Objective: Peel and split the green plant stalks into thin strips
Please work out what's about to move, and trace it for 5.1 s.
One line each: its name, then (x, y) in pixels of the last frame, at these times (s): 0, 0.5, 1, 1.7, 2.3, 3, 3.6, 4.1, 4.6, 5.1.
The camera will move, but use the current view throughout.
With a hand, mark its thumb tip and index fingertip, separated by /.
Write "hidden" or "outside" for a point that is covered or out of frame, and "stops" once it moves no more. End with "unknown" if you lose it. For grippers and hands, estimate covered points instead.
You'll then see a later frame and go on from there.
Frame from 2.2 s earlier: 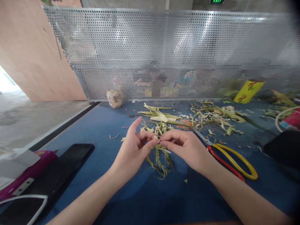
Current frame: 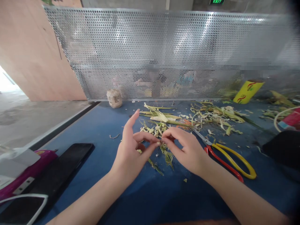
left hand: (159, 143)/(138, 112) (157, 144)/(144, 116) (157, 144)/(135, 112) (156, 149)/(154, 120) (153, 136)/(121, 110) (157, 139)/(140, 112) (152, 145)/(157, 121) (157, 145)/(139, 110) (155, 145)/(148, 114) (153, 143)/(146, 113)
right hand: (165, 140)/(163, 144) (163, 138)/(163, 142) (162, 139)/(164, 144) (161, 139)/(163, 147) (163, 140)/(165, 147) (170, 131)/(165, 142) (161, 143)/(165, 138) (165, 143)/(165, 139) (163, 139)/(166, 137) (162, 149)/(172, 150)

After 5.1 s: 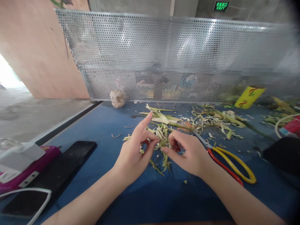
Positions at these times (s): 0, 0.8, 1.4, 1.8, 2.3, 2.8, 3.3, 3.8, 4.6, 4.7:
frayed green plant stalk: (165, 150) (164, 154) (165, 157) (164, 151) (164, 153) (160, 151) (162, 151) (161, 154) (159, 156) (159, 156)
left hand: (156, 143)/(150, 113) (157, 147)/(158, 120) (158, 152)/(153, 121) (156, 136)/(148, 117) (163, 144)/(153, 118) (158, 138)/(146, 120) (159, 140)/(149, 118) (155, 146)/(158, 119) (151, 148)/(145, 114) (151, 147)/(145, 113)
right hand: (164, 149)/(174, 150) (168, 149)/(172, 154) (168, 151)/(178, 160) (173, 140)/(179, 150) (167, 143)/(175, 153) (159, 140)/(158, 140) (161, 140)/(160, 143) (158, 143)/(159, 146) (161, 146)/(161, 148) (160, 146)/(162, 147)

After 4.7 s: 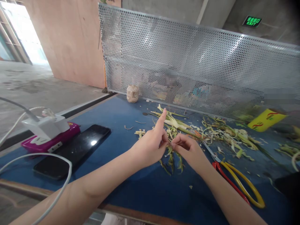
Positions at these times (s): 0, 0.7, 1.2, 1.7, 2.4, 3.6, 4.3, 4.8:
frayed green plant stalk: (172, 154) (171, 154) (170, 150) (169, 148) (170, 149) (174, 154) (182, 158) (179, 158)
left hand: (165, 144)/(165, 111) (165, 145)/(166, 112) (165, 141)/(158, 110) (164, 140)/(154, 110) (164, 141)/(162, 114) (168, 146)/(178, 129) (170, 150)/(195, 145) (166, 151)/(191, 146)
right hand: (173, 145)/(174, 147) (170, 145)/(171, 148) (171, 143)/(171, 138) (172, 144)/(169, 142) (174, 141)/(171, 140) (176, 142)/(177, 150) (180, 140)/(185, 147) (179, 139)/(184, 148)

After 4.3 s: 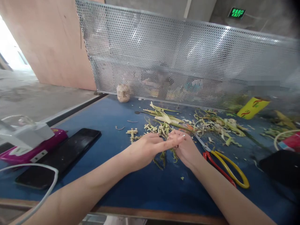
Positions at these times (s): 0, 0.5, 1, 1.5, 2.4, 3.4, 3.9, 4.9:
frayed green plant stalk: (171, 153) (169, 153) (162, 149) (162, 148) (162, 148) (163, 156) (162, 158) (166, 148)
left hand: (160, 147)/(182, 139) (156, 148)/(179, 140) (158, 143)/(162, 119) (158, 143)/(162, 120) (158, 141)/(164, 118) (162, 145)/(171, 123) (162, 142)/(160, 111) (166, 142)/(156, 117)
right hand: (169, 135)/(174, 142) (168, 135)/(173, 143) (161, 137)/(162, 138) (164, 138)/(162, 139) (163, 139)/(163, 141) (165, 143)/(164, 143) (162, 146)/(163, 145) (164, 139)/(163, 137)

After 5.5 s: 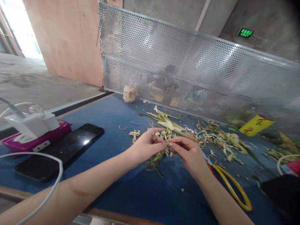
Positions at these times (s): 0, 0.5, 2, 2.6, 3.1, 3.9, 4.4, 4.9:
frayed green plant stalk: (162, 153) (161, 154) (163, 153) (163, 152) (168, 155) (172, 157) (168, 157) (167, 156)
left hand: (170, 145)/(165, 131) (167, 147)/(166, 133) (165, 151)/(167, 135) (168, 141)/(164, 121) (169, 142)/(166, 128) (168, 148)/(165, 113) (166, 152)/(171, 118) (165, 151)/(177, 124)
right hand: (170, 145)/(168, 142) (171, 145)/(167, 147) (169, 150)/(169, 146) (173, 149)/(169, 142) (172, 151)/(170, 145) (178, 153)/(176, 153) (178, 153)/(174, 153) (174, 151)/(174, 147)

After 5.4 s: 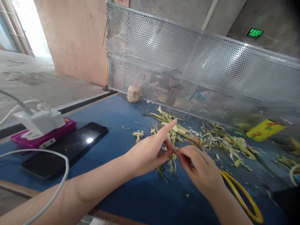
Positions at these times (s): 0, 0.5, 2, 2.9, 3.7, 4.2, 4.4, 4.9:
frayed green plant stalk: (172, 159) (172, 159) (167, 156) (169, 157) (170, 150) (171, 150) (171, 150) (173, 153)
left hand: (169, 154)/(177, 122) (174, 156)/(176, 124) (164, 148)/(175, 122) (161, 155)/(171, 126) (166, 141)/(166, 115) (170, 138)/(168, 124) (169, 139)/(168, 123) (168, 154)/(181, 134)
right hand: (180, 156)/(176, 154) (181, 155)/(176, 152) (174, 155)/(171, 157) (172, 160)/(174, 171) (180, 150)/(176, 158) (178, 144)/(171, 140) (170, 149)/(166, 151) (172, 153)/(170, 152)

